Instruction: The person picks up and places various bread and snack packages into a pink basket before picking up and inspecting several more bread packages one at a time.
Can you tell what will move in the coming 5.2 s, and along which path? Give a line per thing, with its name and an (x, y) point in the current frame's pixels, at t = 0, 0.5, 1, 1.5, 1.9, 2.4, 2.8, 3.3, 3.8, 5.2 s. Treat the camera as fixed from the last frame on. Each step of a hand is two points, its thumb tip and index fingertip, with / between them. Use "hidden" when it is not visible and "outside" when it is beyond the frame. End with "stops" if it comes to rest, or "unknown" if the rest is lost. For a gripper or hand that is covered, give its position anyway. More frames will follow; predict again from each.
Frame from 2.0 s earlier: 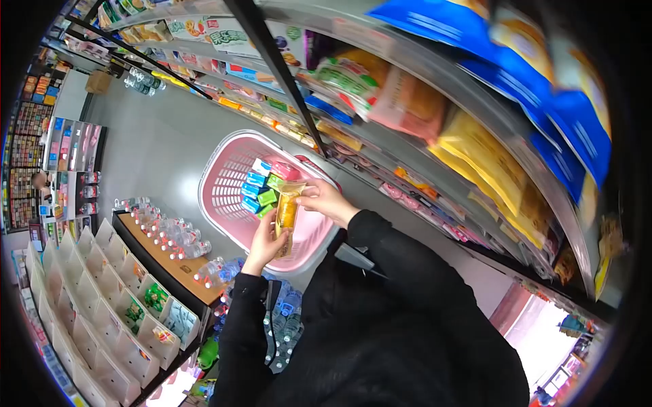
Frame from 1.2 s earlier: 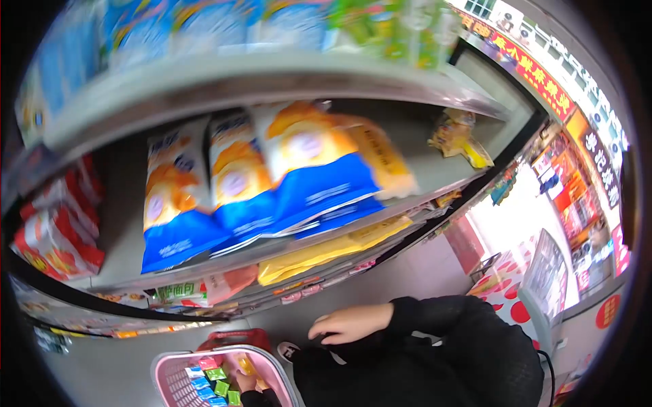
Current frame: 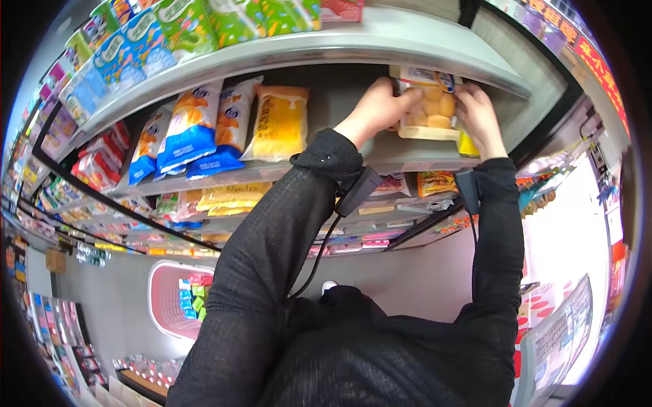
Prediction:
cream pouch of round biscuits: (428, 104) (238, 246) (195, 298) (232, 301) (223, 303) stops
orange-yellow pork floss bread pack: (278, 124) (278, 124) (278, 124) (278, 124) (278, 124) (278, 124) (283, 117) (283, 114) (200, 246) (197, 298)
left hand: (418, 93)/(405, 95) (211, 264)/(212, 243) (197, 309)/(188, 299) (235, 312)/(227, 305) (227, 318)/(225, 308) (204, 271)/(208, 254) (275, 127)/(263, 104) (274, 116)/(249, 97) (193, 272)/(197, 248) (194, 301)/(199, 302)
right hand: (455, 88)/(451, 89) (262, 253)/(263, 248) (194, 284)/(194, 281) (222, 287)/(224, 284) (210, 298)/(212, 297) (235, 255)/(226, 241) (301, 121)/(311, 110) (307, 111)/(311, 85) (224, 290)/(228, 233) (200, 303)/(203, 290)

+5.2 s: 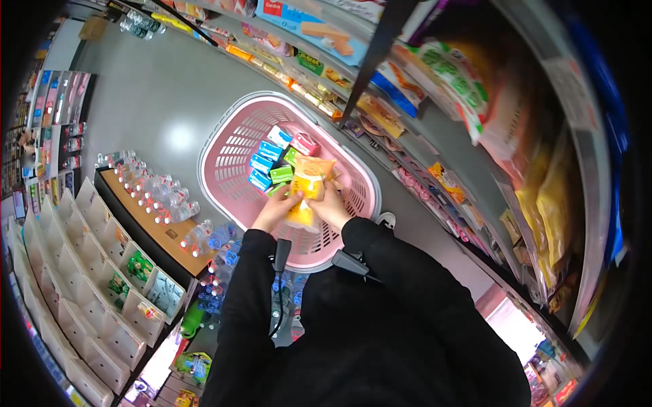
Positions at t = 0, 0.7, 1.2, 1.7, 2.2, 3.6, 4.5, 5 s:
orange-yellow pork floss bread pack: (309, 190) (320, 192) (314, 176) stops
left hand: (301, 192)/(300, 189) (312, 174)/(315, 179) (308, 186)/(301, 174) (554, 368)/(578, 331) unknown
right hand: (308, 199)/(321, 179) (306, 197)/(309, 190) (314, 209)/(310, 194) (558, 370)/(574, 346) unknown

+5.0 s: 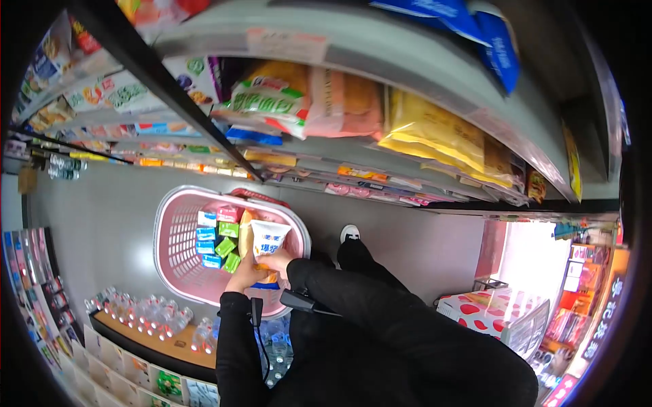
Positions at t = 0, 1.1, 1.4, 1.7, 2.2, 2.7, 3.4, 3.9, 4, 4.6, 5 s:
blue and white bread bag: (268, 250) hidden hidden hidden hidden (246, 280) stops
orange burger pack marked 6.5: (536, 185) (536, 185) (528, 188) (520, 187) (524, 189) (482, 241) (237, 254) (219, 237) (217, 233) (220, 228) (220, 228)
left hand: (269, 275)/(256, 245) (543, 233)/(542, 211) (544, 185)/(540, 174) (541, 176)/(537, 172) (540, 175)/(537, 172) (496, 244)/(489, 217) (231, 261)/(223, 247) (210, 238)/(203, 235) (207, 235)/(194, 231) (286, 250)/(277, 223) (515, 234)/(515, 211)
right hand: (256, 259)/(255, 251) (548, 219)/(551, 207) (546, 183)/(554, 183) (540, 172)/(543, 170) (549, 182)/(550, 180) (510, 261)/(515, 234) (252, 252)/(253, 232) (225, 241)/(225, 216) (227, 242)/(226, 215) (385, 286)/(365, 261) (526, 211)/(526, 197)

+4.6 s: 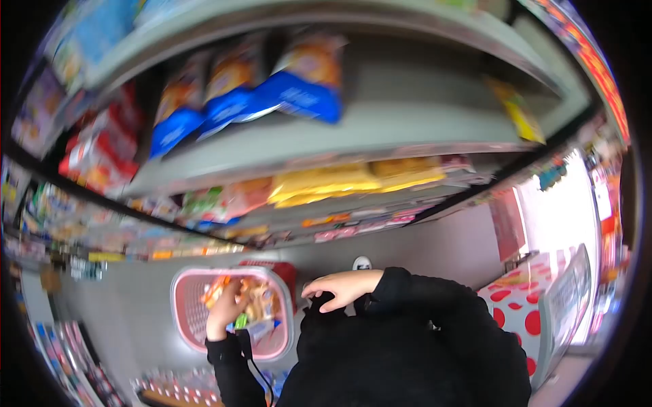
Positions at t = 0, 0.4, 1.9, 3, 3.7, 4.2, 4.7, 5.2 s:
white blueberry bread pack: (456, 166) (456, 166) (426, 245) (209, 316) stops
yellow Showhos bread pack: (407, 173) (407, 173) (407, 173) (407, 173) (407, 173) (417, 171) (423, 167) (444, 208)
left hand: (251, 298)/(243, 281) (436, 229)/(433, 205) (382, 257)/(384, 242) (199, 316)/(200, 314) (261, 300)/(254, 278) (425, 190)/(411, 156) (407, 152)/(397, 140) (425, 226)/(411, 187)
right hand: (324, 311)/(305, 294) (462, 195)/(458, 181) (450, 236)/(437, 220) (221, 332)/(220, 321) (325, 295)/(306, 282) (437, 162)/(441, 146) (443, 154)/(435, 144) (484, 219)/(475, 187)

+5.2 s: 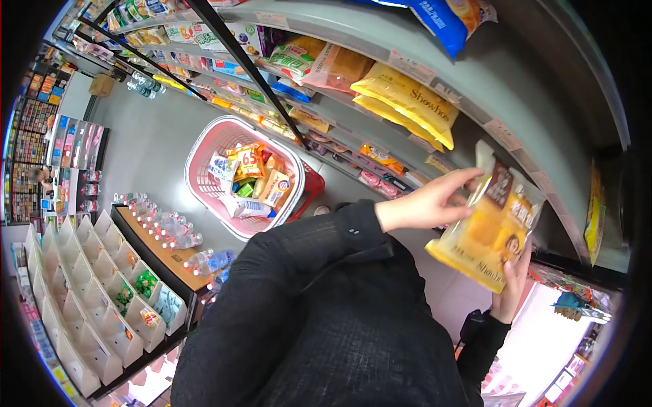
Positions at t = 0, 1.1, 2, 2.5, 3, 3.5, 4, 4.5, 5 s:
yellow Showhos bread pack: (489, 222) (227, 154) stops
yellow Showhos bread pack: (410, 98) (410, 98) (417, 108) (424, 132) (258, 181) (264, 178) stops
yellow Showhos bread pack: (397, 117) (397, 117) (397, 117) (397, 117) (397, 117) (397, 117) (397, 117) (417, 117) (424, 156)
left hand: (467, 215)/(481, 170) (213, 146)/(215, 136) (391, 73)/(390, 64) (398, 110)/(389, 89) (233, 187)/(227, 172) (249, 173)/(245, 163) (289, 151)/(299, 143) (421, 85)/(420, 77) (396, 153)/(384, 121)
right hand: (514, 261)/(525, 231) (227, 165)/(232, 157) (461, 123)/(470, 113) (457, 156)/(458, 139) (272, 205)/(276, 181) (266, 189)/(266, 187) (322, 173)/(319, 163) (443, 114)/(445, 107) (450, 208)/(480, 169)

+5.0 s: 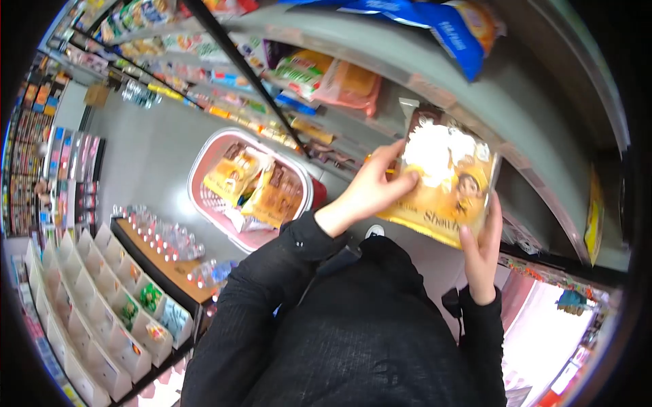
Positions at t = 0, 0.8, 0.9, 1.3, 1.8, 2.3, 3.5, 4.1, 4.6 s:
yellow Showhos bread pack: (440, 178) (255, 194) stops
pink meat floss bread pack: (349, 86) (349, 86) (349, 86) (348, 88) (356, 94) (306, 149) (211, 164) stops
green and white pizza bread pack: (302, 71) (302, 71) (302, 71) (302, 71) (302, 71) (302, 71) (302, 71) (312, 81) (332, 96)
left hand: (413, 175)/(398, 141) (246, 202)/(244, 185) (254, 200)/(253, 185) (311, 77)/(312, 68) (361, 64)/(366, 61) (295, 181)/(278, 152) (218, 129)/(219, 120) (306, 60)/(302, 57) (300, 76)/(298, 66)
right hand: (464, 226)/(491, 189) (263, 214)/(263, 214) (266, 215)/(267, 214) (366, 95)/(373, 86) (375, 77)/(369, 74) (320, 195)/(332, 146) (249, 171)/(245, 156) (324, 60)/(325, 57) (345, 85)/(340, 77)

